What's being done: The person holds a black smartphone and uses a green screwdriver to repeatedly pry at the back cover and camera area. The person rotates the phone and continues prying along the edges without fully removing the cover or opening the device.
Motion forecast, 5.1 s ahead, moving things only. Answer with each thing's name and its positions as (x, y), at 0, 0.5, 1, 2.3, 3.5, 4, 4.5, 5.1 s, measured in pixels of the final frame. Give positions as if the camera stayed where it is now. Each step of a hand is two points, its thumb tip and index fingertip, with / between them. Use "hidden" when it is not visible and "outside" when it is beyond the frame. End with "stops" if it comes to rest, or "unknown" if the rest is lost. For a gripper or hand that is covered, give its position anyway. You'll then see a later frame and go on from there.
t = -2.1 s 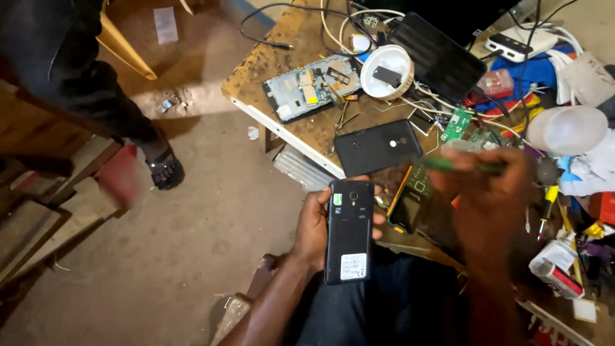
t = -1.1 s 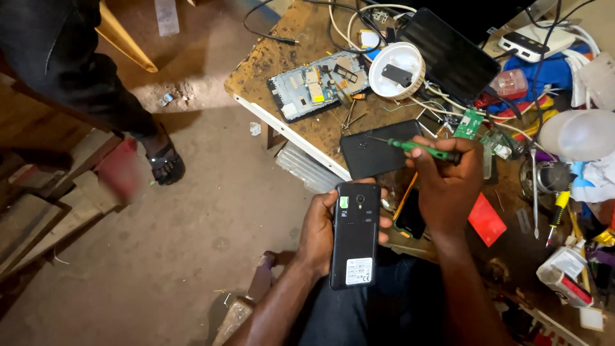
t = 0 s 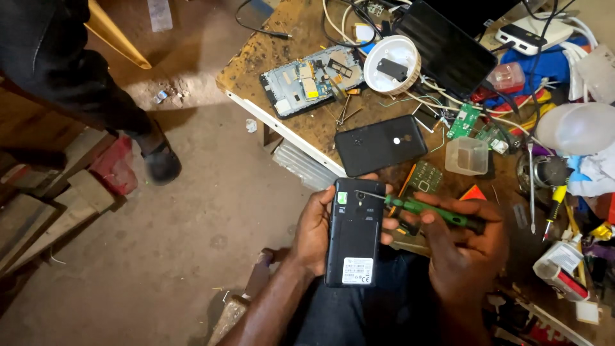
green screwdriver: (423, 209) (417, 214) (418, 221) (423, 229) (421, 219) (412, 226) (410, 213) (411, 209)
left hand: (333, 187)/(377, 178) (335, 188)/(376, 178) (334, 188)/(377, 178) (333, 189)/(378, 178) (337, 190)/(381, 190) (338, 192)/(378, 189) (332, 190)/(370, 184) (336, 193)/(372, 187)
right hand: (427, 211)/(456, 209) (414, 219)/(446, 215) (416, 230)/(448, 228) (422, 239)/(456, 249) (422, 228)/(432, 220) (411, 235)/(415, 224) (406, 221)/(417, 206) (400, 213)/(422, 198)

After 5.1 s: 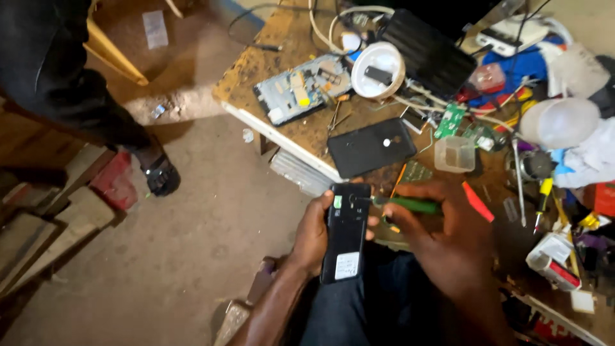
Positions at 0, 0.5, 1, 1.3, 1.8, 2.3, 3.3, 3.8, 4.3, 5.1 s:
green screwdriver: (400, 203) (407, 208) (429, 173) (398, 161) (391, 164) (391, 166) (422, 200) (403, 222) (404, 228) (409, 236)
left hand: (330, 192)/(364, 185) (327, 190)/(367, 181) (323, 188)/(362, 178) (325, 191)/(358, 178) (327, 189)/(359, 176) (327, 190)/(359, 176) (321, 187)/(368, 186) (351, 216)/(359, 188) (357, 209)/(363, 185) (345, 208)/(360, 182)
right hand: (390, 207)/(410, 192) (402, 214)/(426, 194) (428, 183)/(448, 172) (404, 167)/(416, 159) (397, 168)/(411, 161) (401, 173)/(413, 166) (430, 202)/(440, 198) (414, 221)/(427, 220) (414, 227)/(427, 225) (423, 239)/(436, 236)

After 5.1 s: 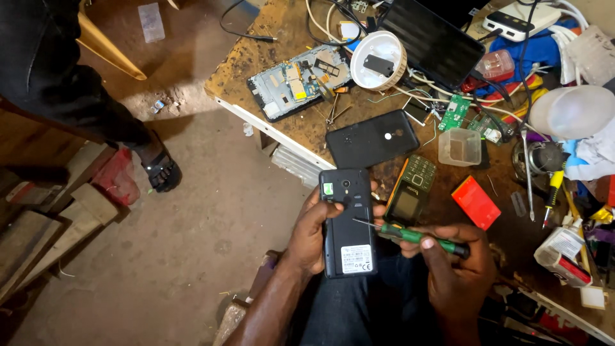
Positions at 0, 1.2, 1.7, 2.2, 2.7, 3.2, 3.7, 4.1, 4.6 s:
black smartphone with white label: (348, 224) (346, 215) stops
green screwdriver: (411, 236) (386, 273) (385, 275) (389, 280) (386, 286) (388, 286) (384, 293) (386, 294) (376, 291)
left hand: (344, 208)/(360, 181) (321, 190)/(369, 178) stops
right hand: (426, 240)/(441, 236) (396, 279)/(410, 274) (392, 285)/(409, 276) (395, 289)/(411, 285) (395, 292)/(407, 291) (396, 291)/(409, 293) (391, 301)/(396, 302) (391, 302)/(402, 305) (388, 309)/(403, 322)

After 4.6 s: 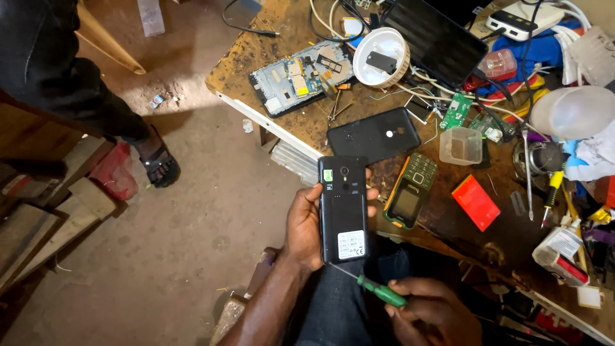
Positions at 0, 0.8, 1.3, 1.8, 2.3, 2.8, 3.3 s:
green screwdriver: (376, 288) (372, 289) (374, 289) (373, 289) (374, 292) (362, 289) (377, 294)
right hand: (387, 306)/(402, 319) (383, 302)/(398, 319) (384, 303)/(398, 317) (384, 303)/(396, 316) (384, 302)/(389, 321) (366, 305)/(375, 300) (370, 301)/(381, 293)

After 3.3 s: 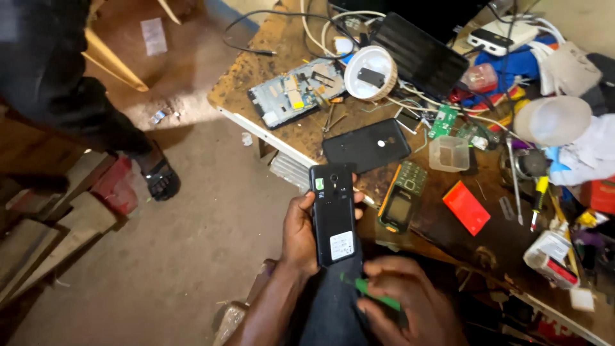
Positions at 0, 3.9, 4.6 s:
green screwdriver: (371, 290) hidden (424, 141)

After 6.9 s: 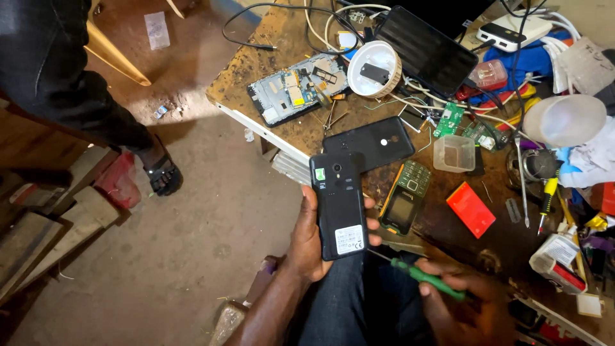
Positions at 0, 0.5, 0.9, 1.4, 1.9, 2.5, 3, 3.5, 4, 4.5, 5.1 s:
black smartphone with white label: (338, 207) (338, 207) (335, 203) (335, 203) (334, 204) (322, 198) (320, 196) (305, 190) (308, 191) (321, 195) (330, 201)
green screwdriver: (420, 275) (401, 262) (402, 261) (405, 260) (402, 257) (430, 240) (400, 234) (419, 177) (394, 153) (405, 218) (370, 230)
left hand: (305, 191)/(366, 195) (327, 206)/(363, 202) (324, 203)/(360, 200) (323, 202)/(360, 200) (324, 202)/(361, 199) (292, 190)/(354, 191) (291, 189)/(353, 189) (274, 185)/(336, 180) (278, 184)/(330, 177) (278, 189)/(356, 187) (290, 191)/(365, 194)
right hand: (424, 286)/(449, 282) (403, 268)/(416, 258) (405, 269)/(415, 258) (401, 265)/(410, 259) (397, 260)/(413, 256) (468, 239)/(465, 242) (432, 222)/(431, 225) (424, 179)/(440, 178) (404, 155)/(418, 152) (417, 226)/(439, 217) (384, 243)/(398, 230)

